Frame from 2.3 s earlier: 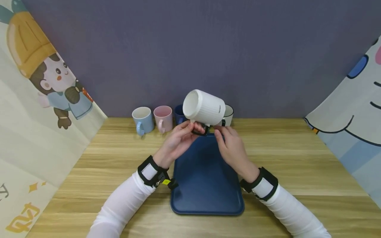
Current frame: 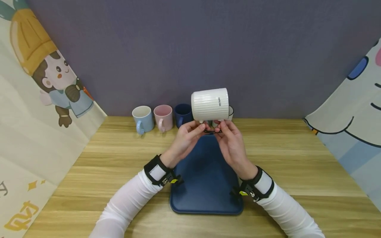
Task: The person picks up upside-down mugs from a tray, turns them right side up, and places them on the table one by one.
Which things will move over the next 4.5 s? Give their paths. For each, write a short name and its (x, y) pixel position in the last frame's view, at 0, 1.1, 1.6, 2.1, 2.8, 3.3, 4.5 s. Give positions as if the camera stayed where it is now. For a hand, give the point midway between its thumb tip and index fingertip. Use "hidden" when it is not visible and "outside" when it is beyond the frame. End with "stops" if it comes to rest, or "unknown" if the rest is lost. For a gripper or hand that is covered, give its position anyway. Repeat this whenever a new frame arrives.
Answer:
white ribbed mug with black rim and handle: (210, 104) (216, 106) (230, 104) (245, 103) (250, 108) (246, 113) (242, 118)
left hand: (207, 126) (207, 127) (195, 124) (180, 126) (164, 131) (156, 135) (150, 137)
right hand: (224, 123) (231, 120) (242, 117) (252, 114) (255, 116) (251, 119) (247, 121)

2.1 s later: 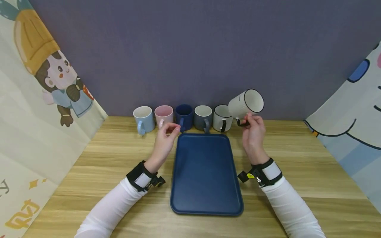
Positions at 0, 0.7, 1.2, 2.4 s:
white ribbed mug with black rim and handle: (246, 104) (251, 110) (247, 115) (243, 119)
left hand: (180, 127) (165, 132) (157, 136) (151, 137)
right hand: (253, 115) (256, 118) (252, 120) (248, 122)

